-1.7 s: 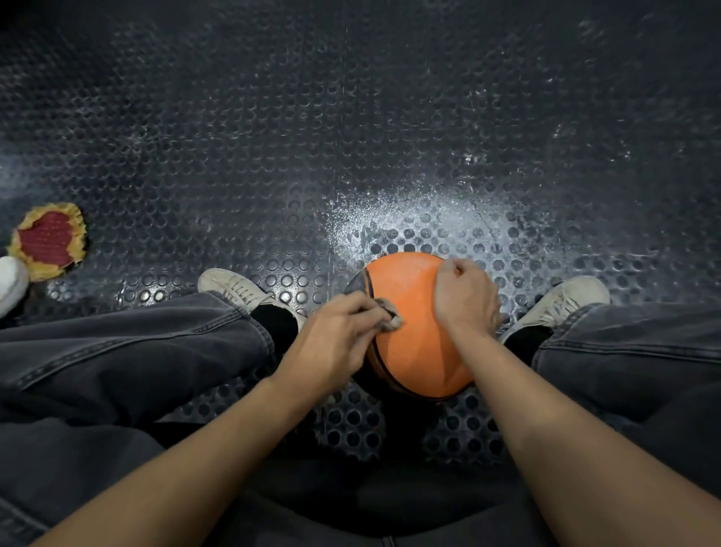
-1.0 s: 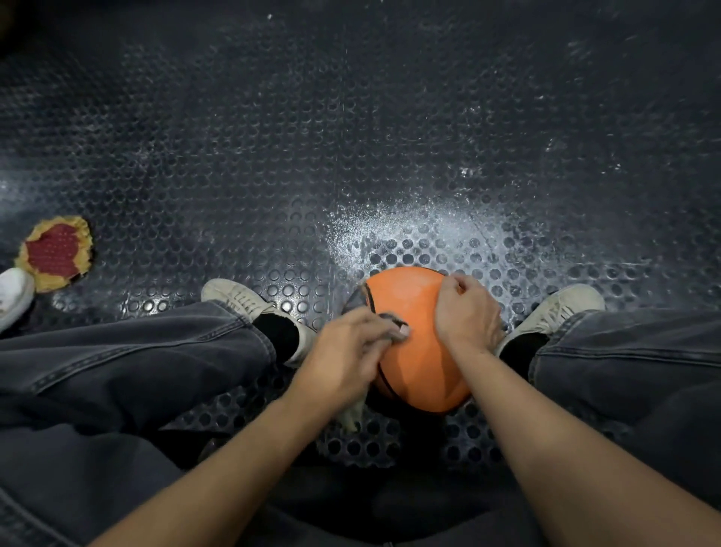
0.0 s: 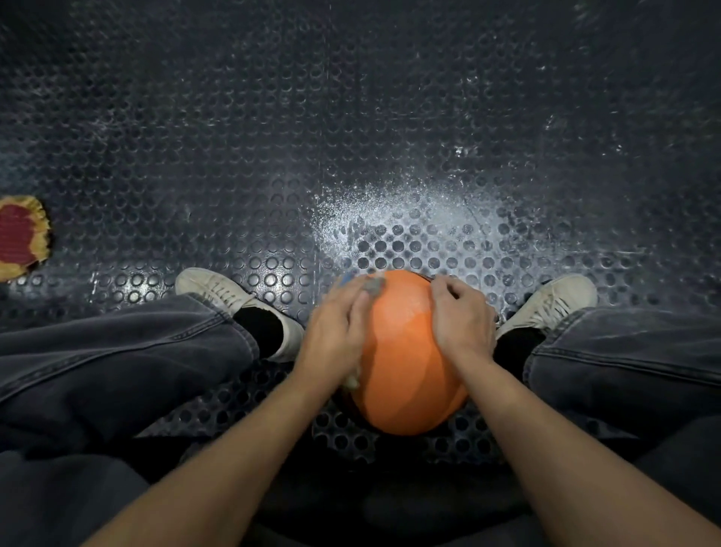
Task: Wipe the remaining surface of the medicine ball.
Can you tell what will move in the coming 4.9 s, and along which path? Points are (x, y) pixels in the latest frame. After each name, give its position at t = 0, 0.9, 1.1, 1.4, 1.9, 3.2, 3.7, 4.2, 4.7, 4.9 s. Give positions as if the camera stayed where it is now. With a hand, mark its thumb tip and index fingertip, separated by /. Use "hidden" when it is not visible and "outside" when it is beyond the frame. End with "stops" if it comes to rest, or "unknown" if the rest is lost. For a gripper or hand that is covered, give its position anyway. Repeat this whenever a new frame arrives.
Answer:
orange and black medicine ball: (403, 352) (399, 354) (393, 355) (396, 354) (388, 346) (384, 342) (399, 322) (398, 322) (399, 323) (398, 330)
blue and gray cleaning rag: (363, 291) (347, 343) (322, 390) (351, 353) (354, 341) (315, 341) (399, 320) (379, 316) (392, 323) (392, 290)
left hand: (366, 290)/(381, 276) (335, 311)/(348, 300) (304, 360)/(316, 359) (336, 284)/(343, 274) (354, 270)/(362, 271) (315, 289)/(328, 293) (396, 321)/(403, 287) (361, 281)/(375, 265) (383, 290)/(388, 262) (397, 230)/(395, 253)
right hand: (440, 275)/(431, 274) (439, 279)/(424, 292) (432, 277)/(428, 274) (428, 277)/(417, 280) (432, 280)/(420, 280) (428, 277)/(429, 290) (431, 256)/(427, 241) (428, 258)/(426, 242) (450, 266)/(444, 252) (435, 268)/(430, 252)

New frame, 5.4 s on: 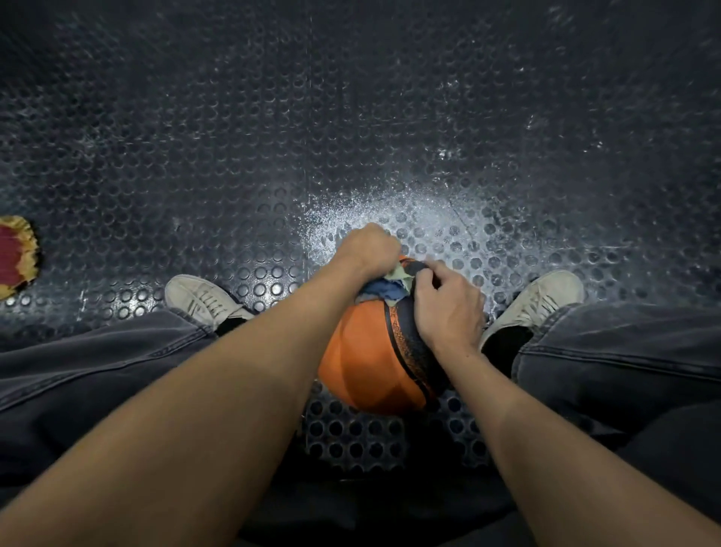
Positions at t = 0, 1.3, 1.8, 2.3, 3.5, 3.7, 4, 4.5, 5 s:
orange and black medicine ball: (390, 335) (373, 338) (379, 334) (382, 334) (371, 337) (383, 357) (380, 355) (375, 339) (366, 344)
blue and gray cleaning rag: (386, 284) (333, 337) (355, 287) (340, 313) (309, 296) (303, 342) (300, 360) (361, 304) (330, 300)
left hand: (387, 233)/(386, 247) (324, 301)/(328, 279) (350, 255)/(363, 268) (331, 281)/(345, 272) (314, 264)/(321, 278) (316, 314)/(327, 324) (303, 311)/(312, 300) (354, 241)/(358, 254) (327, 254)/(336, 266)
right hand: (428, 267)/(425, 254) (425, 284)/(410, 266) (443, 283)/(429, 266) (442, 277)/(428, 265) (428, 277)/(410, 269) (434, 293)/(423, 317) (421, 284)/(412, 290) (417, 273)/(410, 265) (399, 269)/(397, 263)

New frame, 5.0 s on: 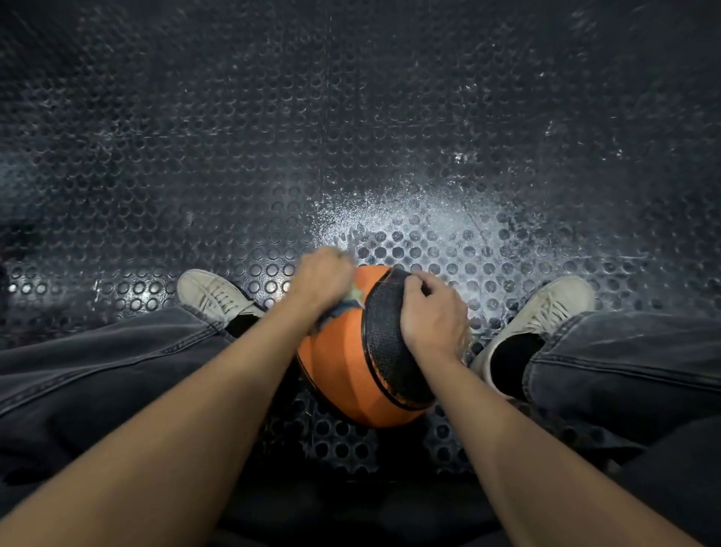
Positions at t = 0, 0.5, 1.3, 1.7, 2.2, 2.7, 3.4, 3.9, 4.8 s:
orange and black medicine ball: (377, 345) (385, 352) (396, 341) (388, 337) (390, 338) (385, 332) (387, 326) (375, 346) (392, 338)
blue and gray cleaning rag: (342, 300) (303, 329) (363, 341) (352, 295) (332, 318) (345, 290) (380, 304) (292, 335) (352, 309)
left hand: (342, 254)/(350, 266) (314, 300)/(318, 308) (344, 287)/(350, 281) (360, 246)/(365, 265) (334, 275)/(345, 284) (364, 239)/(369, 256) (392, 349)/(417, 322) (299, 312)/(300, 315) (336, 266)/(352, 279)
right hand: (414, 272)/(411, 265) (441, 281)/(426, 288) (450, 280)/(440, 264) (438, 275)/(436, 260) (447, 278)/(437, 261) (443, 273)/(435, 255) (460, 282)/(448, 262) (441, 303)/(409, 323) (438, 274)/(442, 265)

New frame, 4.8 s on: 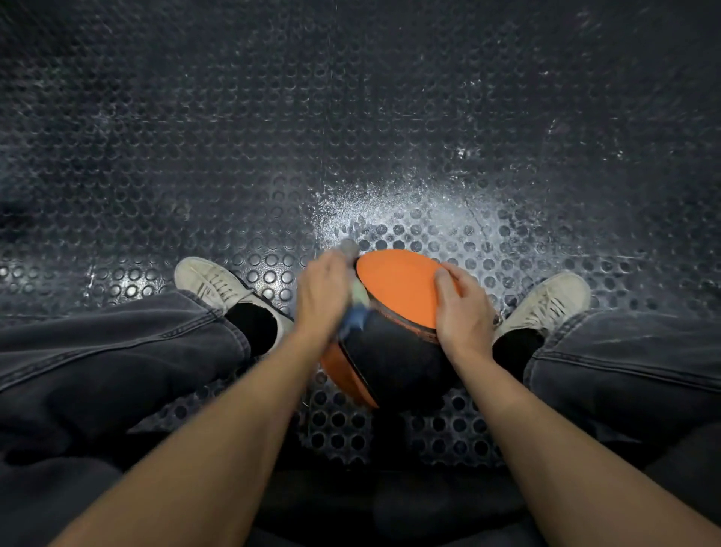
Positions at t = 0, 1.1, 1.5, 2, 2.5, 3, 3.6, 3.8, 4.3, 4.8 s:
blue and gray cleaning rag: (354, 300) (313, 352) (324, 327) (389, 317) (381, 293) (384, 269) (307, 334) (324, 332) (370, 319) (357, 320)
left hand: (339, 256)/(354, 270) (307, 314)/(326, 329) (329, 281)/(331, 289) (396, 281)/(406, 264) (389, 239)/(387, 256) (396, 233)/(392, 249) (303, 307)/(319, 318) (327, 298)/(339, 307) (363, 278)/(370, 254) (345, 300)/(352, 277)
right hand: (442, 267)/(445, 258) (458, 261)/(448, 279) (460, 283)/(447, 297) (443, 273)/(432, 261) (449, 274)/(435, 260) (438, 272)/(429, 257) (447, 277)/(435, 264) (442, 255)/(432, 291) (405, 257)/(392, 241) (420, 243)/(421, 226)

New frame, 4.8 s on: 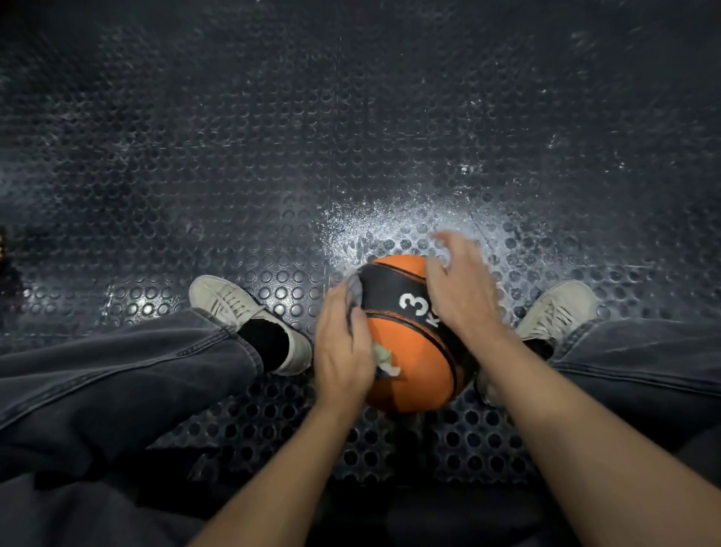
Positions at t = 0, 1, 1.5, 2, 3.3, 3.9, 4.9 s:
orange and black medicine ball: (406, 333) (398, 315) (392, 316) (394, 313) (394, 323) (392, 325) (397, 315)
blue and gray cleaning rag: (368, 333) (344, 332) (364, 329) (361, 326) (311, 340) (375, 301) (359, 274)
left hand: (356, 313)/(363, 291) (316, 286)/(326, 286) (334, 291)/(333, 270) (339, 304)/(336, 287) (319, 320)/(329, 320) (372, 265)/(389, 259) (412, 285)/(418, 267)
right hand: (428, 256)/(428, 240) (419, 259)/(408, 243) (398, 258)/(389, 242) (406, 253)/(395, 239) (409, 277)/(397, 259) (407, 283)/(403, 261) (459, 262)/(456, 257)

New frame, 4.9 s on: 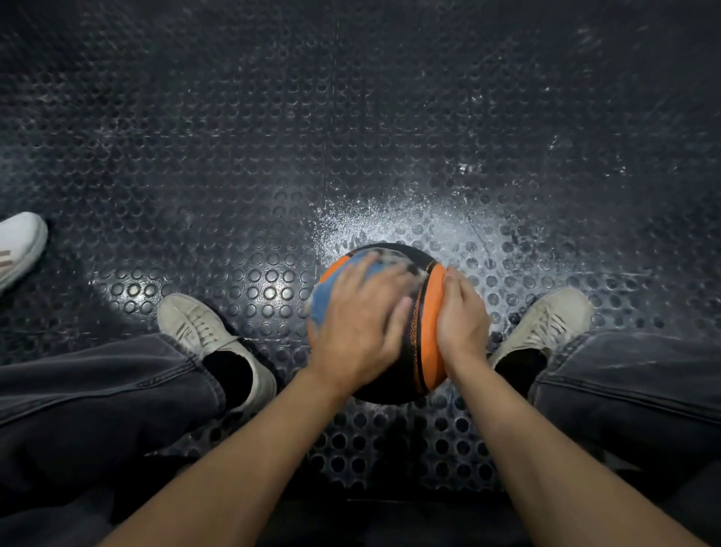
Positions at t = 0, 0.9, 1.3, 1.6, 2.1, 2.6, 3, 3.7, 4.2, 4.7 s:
blue and gray cleaning rag: (349, 282) (378, 274) (395, 225) (426, 270) (471, 288) (426, 295) (467, 296) (420, 261) (379, 256) (339, 234)
left hand: (405, 296)/(412, 276) (424, 292)/(439, 283) (376, 196)/(384, 191) (351, 250)/(360, 242) (353, 242)/(361, 239) (367, 242)/(358, 240) (367, 246)/(358, 236) (447, 277)/(440, 222) (369, 272)/(360, 265) (343, 222)/(343, 242)
right hand: (455, 270)/(452, 263) (450, 266)/(439, 258) (416, 204)/(421, 185) (433, 244)/(434, 226) (481, 285)/(457, 298) (428, 292)/(452, 281) (469, 280)/(444, 293) (459, 250)/(460, 217) (447, 249)/(429, 258) (440, 252)/(437, 246)

